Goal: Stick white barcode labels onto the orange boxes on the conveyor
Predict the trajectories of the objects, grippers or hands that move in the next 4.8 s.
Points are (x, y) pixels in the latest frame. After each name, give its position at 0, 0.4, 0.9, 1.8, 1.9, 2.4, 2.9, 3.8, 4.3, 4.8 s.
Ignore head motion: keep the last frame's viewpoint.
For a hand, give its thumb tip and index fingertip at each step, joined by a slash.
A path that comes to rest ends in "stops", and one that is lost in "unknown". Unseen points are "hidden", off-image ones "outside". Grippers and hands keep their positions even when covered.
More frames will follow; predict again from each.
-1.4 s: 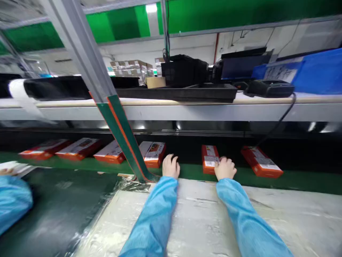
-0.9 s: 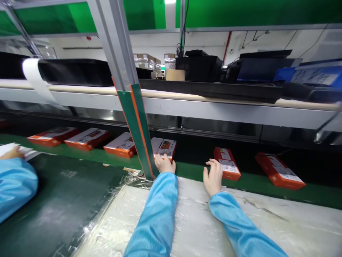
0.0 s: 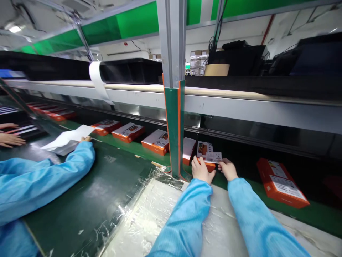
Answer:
orange phone box: (206, 154) (208, 154) (199, 138) (198, 148) (197, 147) (200, 150) (212, 150) (248, 168) (266, 175) (266, 175)
orange phone box: (159, 141) (159, 141) (159, 141) (159, 141) (159, 141) (159, 141) (159, 141) (203, 150) (207, 152) (217, 153)
white barcode label: (213, 157) (243, 192) (233, 187) (226, 186) (226, 186) (223, 187) (236, 176) (251, 172) (270, 179) (270, 179)
white barcode label: hidden hidden hidden hidden hidden hidden hidden hidden (204, 155) (240, 178)
left hand: (214, 171)/(201, 157) (221, 171)/(204, 158) (209, 155)/(198, 150) (211, 157)/(199, 147) (211, 158)/(199, 148) (217, 166)/(204, 154) (231, 175)/(229, 162) (204, 161)/(197, 153) (210, 166)/(201, 156) (213, 170)/(210, 156)
right hand: (218, 160)/(218, 163) (254, 206)/(249, 208) (251, 201)/(246, 207) (251, 200)/(248, 208) (251, 200)/(249, 209) (253, 200)/(249, 209) (270, 195)/(259, 196) (270, 179)/(276, 179) (217, 158)/(221, 162) (244, 179)/(246, 183)

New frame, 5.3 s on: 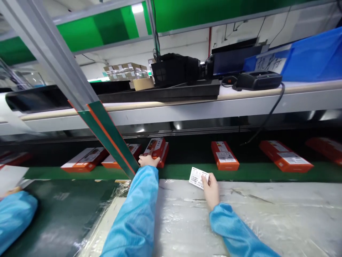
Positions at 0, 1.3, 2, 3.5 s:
orange phone box: (156, 150) (177, 151) (186, 153) (206, 156)
orange phone box: (127, 154) (127, 154) (127, 154) (155, 154)
white barcode label: (199, 178) (206, 179) (198, 153) (209, 157)
left hand: (159, 157)/(151, 149) (178, 164)/(172, 153) (183, 165)/(175, 155) (161, 161)/(147, 158)
right hand: (202, 176)/(204, 179) (207, 177)/(208, 181) (203, 152)/(202, 154) (211, 151)/(215, 144)

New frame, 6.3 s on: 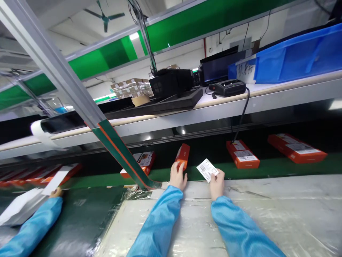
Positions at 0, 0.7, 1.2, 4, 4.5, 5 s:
orange phone box: (182, 156) (190, 161) (198, 160) (246, 155) stops
orange phone box: (144, 161) (144, 161) (144, 161) (163, 158) (168, 159) (187, 157)
white barcode label: (207, 170) (193, 164) (199, 163) (250, 157) stops
white barcode label: hidden hidden hidden (191, 187) (198, 185) (209, 174)
left hand: (185, 173)/(184, 163) (188, 177)/(188, 170) (193, 178)/(194, 169) (167, 166)/(159, 158) (175, 169)/(167, 165) (196, 174)/(197, 162)
right hand: (213, 174)/(215, 170) (201, 162)/(201, 158) (204, 155)/(202, 151) (197, 191)/(199, 196) (201, 190)/(203, 193) unknown

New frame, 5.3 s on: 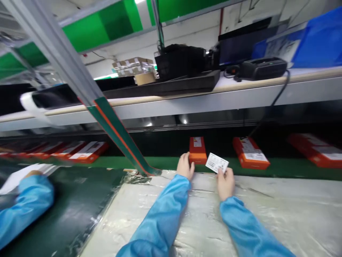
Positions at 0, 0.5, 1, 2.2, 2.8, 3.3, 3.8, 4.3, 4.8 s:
orange phone box: (198, 149) (207, 152) (208, 164) (209, 164) (209, 164) (223, 187) (223, 197) (222, 196) (220, 196)
white barcode label: (217, 163) (210, 155) (219, 187) (207, 226) (231, 160) (235, 183) (233, 211) (230, 212) (228, 211)
left hand: (193, 162)/(189, 152) (203, 158)/(200, 150) (196, 180)/(196, 179) (217, 235)/(218, 241) (195, 158)/(194, 157) (221, 206)/(212, 185) (227, 237)/(216, 206) stops
right hand: (219, 167)/(220, 170) (212, 157)/(210, 155) (223, 191)/(220, 185) (215, 227)/(207, 217) (231, 166)/(233, 163) (238, 182)/(240, 179) (237, 209)/(246, 217) (235, 212)/(245, 221) (233, 211)/(244, 220)

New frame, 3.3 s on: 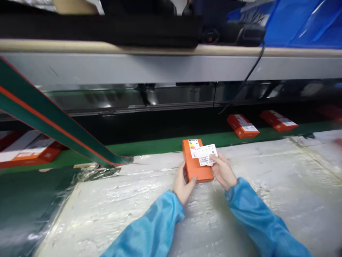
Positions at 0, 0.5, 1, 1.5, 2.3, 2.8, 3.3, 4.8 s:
orange phone box: (197, 160) (196, 169) (195, 168) (193, 168) (194, 168) (197, 167) (227, 121) (227, 121)
white barcode label: (207, 155) (208, 178) (206, 180) (205, 180) (205, 179) (204, 180) (230, 122) (230, 122)
left hand: (195, 176)/(186, 161) (200, 198)/(191, 177) (201, 197)/(192, 177) (200, 198)/(192, 177) (200, 197)/(194, 177) (217, 219)/(196, 176) (223, 217)/(227, 197) (146, 146)/(145, 141)
right hand: (209, 154)/(209, 151) (209, 175)/(214, 179) (207, 178)/(213, 182) (205, 178)/(213, 181) (204, 177)/(212, 182) (221, 180)/(217, 175) (240, 199)/(251, 186) (331, 198)/(339, 185)

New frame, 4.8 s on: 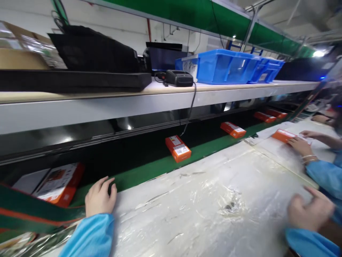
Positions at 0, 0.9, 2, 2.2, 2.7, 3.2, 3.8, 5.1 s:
orange phone box: (61, 183) (73, 178) (135, 157) (130, 158) (76, 168) (86, 168) (97, 169) (148, 156)
white barcode label: hidden hidden (142, 168) (159, 167) (159, 173) (158, 174) (159, 173) (177, 156)
left hand: (115, 184)/(114, 178) (91, 185)/(63, 181) (140, 183)/(139, 161) (131, 181)/(128, 159) (86, 172)/(67, 167) (96, 176)/(81, 179) (104, 179)/(88, 171) (151, 171)/(149, 161)
right hand: (277, 186)/(278, 173) (181, 162)/(181, 158) (145, 170)/(145, 169) (159, 170)/(161, 169) (162, 174)/(163, 175) (162, 174)/(163, 176) (162, 174)/(163, 176) (181, 156)/(180, 159)

